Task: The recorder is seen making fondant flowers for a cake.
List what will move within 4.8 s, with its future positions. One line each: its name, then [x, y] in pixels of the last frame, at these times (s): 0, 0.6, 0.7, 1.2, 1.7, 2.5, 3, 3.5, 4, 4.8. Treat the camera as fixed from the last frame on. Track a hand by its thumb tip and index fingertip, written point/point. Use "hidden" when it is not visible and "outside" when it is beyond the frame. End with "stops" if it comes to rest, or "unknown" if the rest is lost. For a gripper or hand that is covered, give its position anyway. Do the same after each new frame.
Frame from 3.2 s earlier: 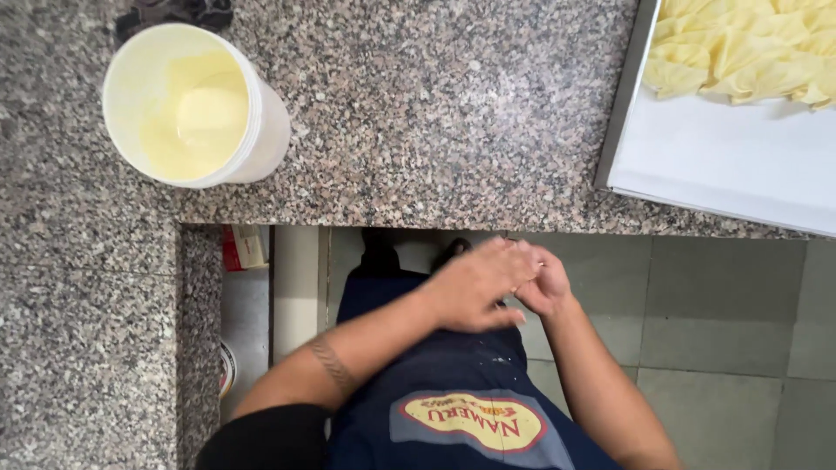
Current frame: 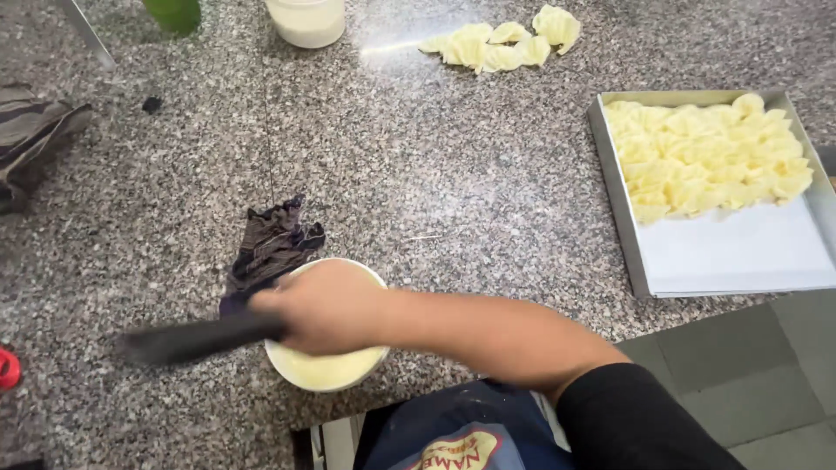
white plastic tub of yellow cream: [327, 342] [327, 337] [340, 320] [363, 292] [383, 291] [406, 276] [414, 276] [407, 283] [426, 288] [404, 269]
long black-handled palette knife: [268, 326] [453, 339] [474, 312] [502, 386] [567, 340] [476, 400] [560, 343] [530, 385] [476, 417] [507, 397]
right hand: [284, 351]/[262, 320] [433, 350]/[411, 350] [456, 320]/[442, 322] [474, 355]/[464, 344] [529, 344]/[523, 347] [485, 358]/[468, 344] [517, 351]/[497, 328] [520, 367]/[496, 354] [473, 391]/[445, 378] [485, 371]/[468, 362]

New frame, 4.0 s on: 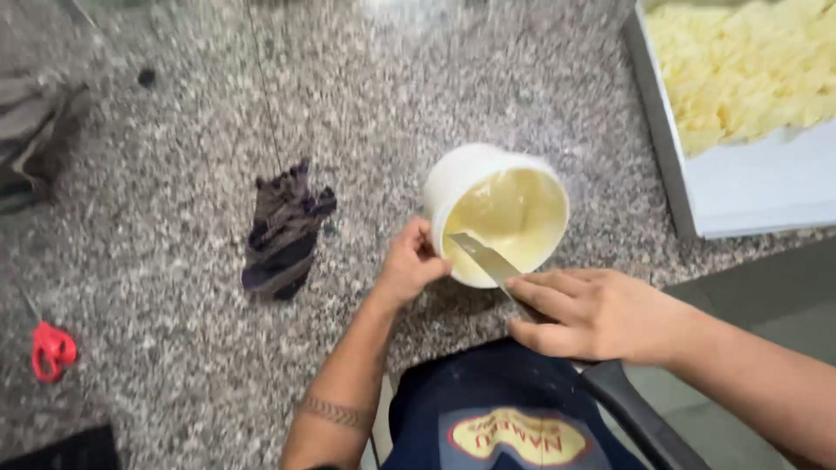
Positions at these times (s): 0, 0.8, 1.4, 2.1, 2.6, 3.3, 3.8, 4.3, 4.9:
white plastic tub of yellow cream: [498, 214] [471, 195] [474, 210] [444, 223] [460, 215] [442, 210] [455, 220] [444, 244] [425, 219]
long black-handled palette knife: [568, 342] [595, 321] [640, 294] [641, 288] [682, 234] [636, 294] [606, 237] [596, 278] [642, 297]
left hand: [446, 261]/[437, 239] [437, 248]/[424, 227] [432, 251]/[423, 230] [425, 259]/[424, 234] [444, 259]/[449, 263] [447, 246]/[427, 237] [409, 225]/[418, 233] [427, 238]/[415, 235] [438, 253]/[420, 252]
right hand: [561, 317]/[531, 305] [567, 297]/[550, 288] [609, 285]/[581, 272] [605, 276]/[584, 253] [646, 224]/[622, 199] [598, 270]/[583, 250] [558, 248]/[554, 212] [537, 255]/[513, 225] [570, 272]/[558, 254]

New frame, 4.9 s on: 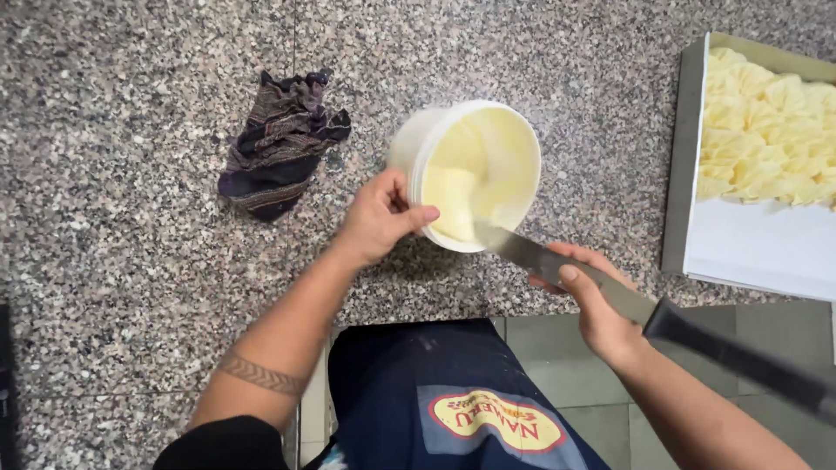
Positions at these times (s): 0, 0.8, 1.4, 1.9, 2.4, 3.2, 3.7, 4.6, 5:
white plastic tub of yellow cream: [469, 175] [468, 165] [476, 175] [510, 194] [497, 171] [485, 173] [485, 182] [504, 201] [497, 174]
long black-handled palette knife: [627, 303] [642, 287] [631, 303] [611, 309] [606, 305] [582, 303] [579, 310] [591, 317] [603, 297]
left hand: [437, 215]/[415, 210] [434, 191]/[419, 166] [450, 224]/[430, 218] [461, 197]/[446, 187] [471, 190]/[457, 157] [450, 198]/[428, 185] [447, 212]/[428, 187] [455, 202]/[438, 194] [451, 201]/[433, 186]
right hand: [568, 266]/[553, 245] [599, 246]/[578, 218] [571, 271]/[560, 247] [584, 287]/[559, 249] [592, 258]/[572, 232] [560, 260]/[548, 241] [562, 276]/[541, 249] [572, 299]/[548, 263] [565, 274]/[553, 248]

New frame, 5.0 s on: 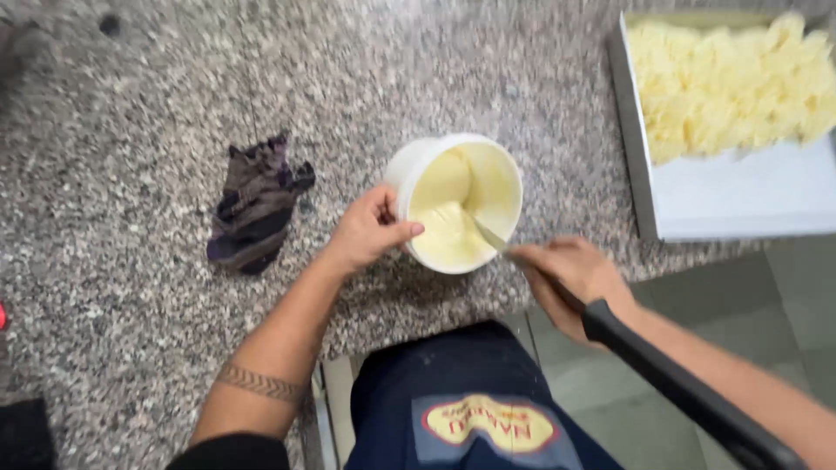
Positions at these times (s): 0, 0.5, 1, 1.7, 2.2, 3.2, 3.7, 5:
white plastic tub of yellow cream: [456, 202] [456, 231] [449, 207] [458, 213] [467, 234] [467, 232] [481, 224] [478, 230]
long black-handled palette knife: [572, 298] [544, 342] [607, 265] [626, 275] [628, 270] [649, 264] [643, 293] [625, 289]
left hand: [418, 236]/[401, 226] [419, 248]/[409, 227] [429, 257]/[417, 257] [421, 249]/[406, 224] [426, 273]/[424, 276] [429, 277]/[431, 285] [442, 257]/[428, 232] [435, 266]/[416, 257]
right hand: [533, 282]/[512, 260] [536, 307]/[496, 276] [550, 256]/[532, 243] [586, 256]/[553, 233] [561, 257]/[543, 240] [580, 256]/[559, 238] [599, 273]/[571, 246] [568, 276]/[555, 257]

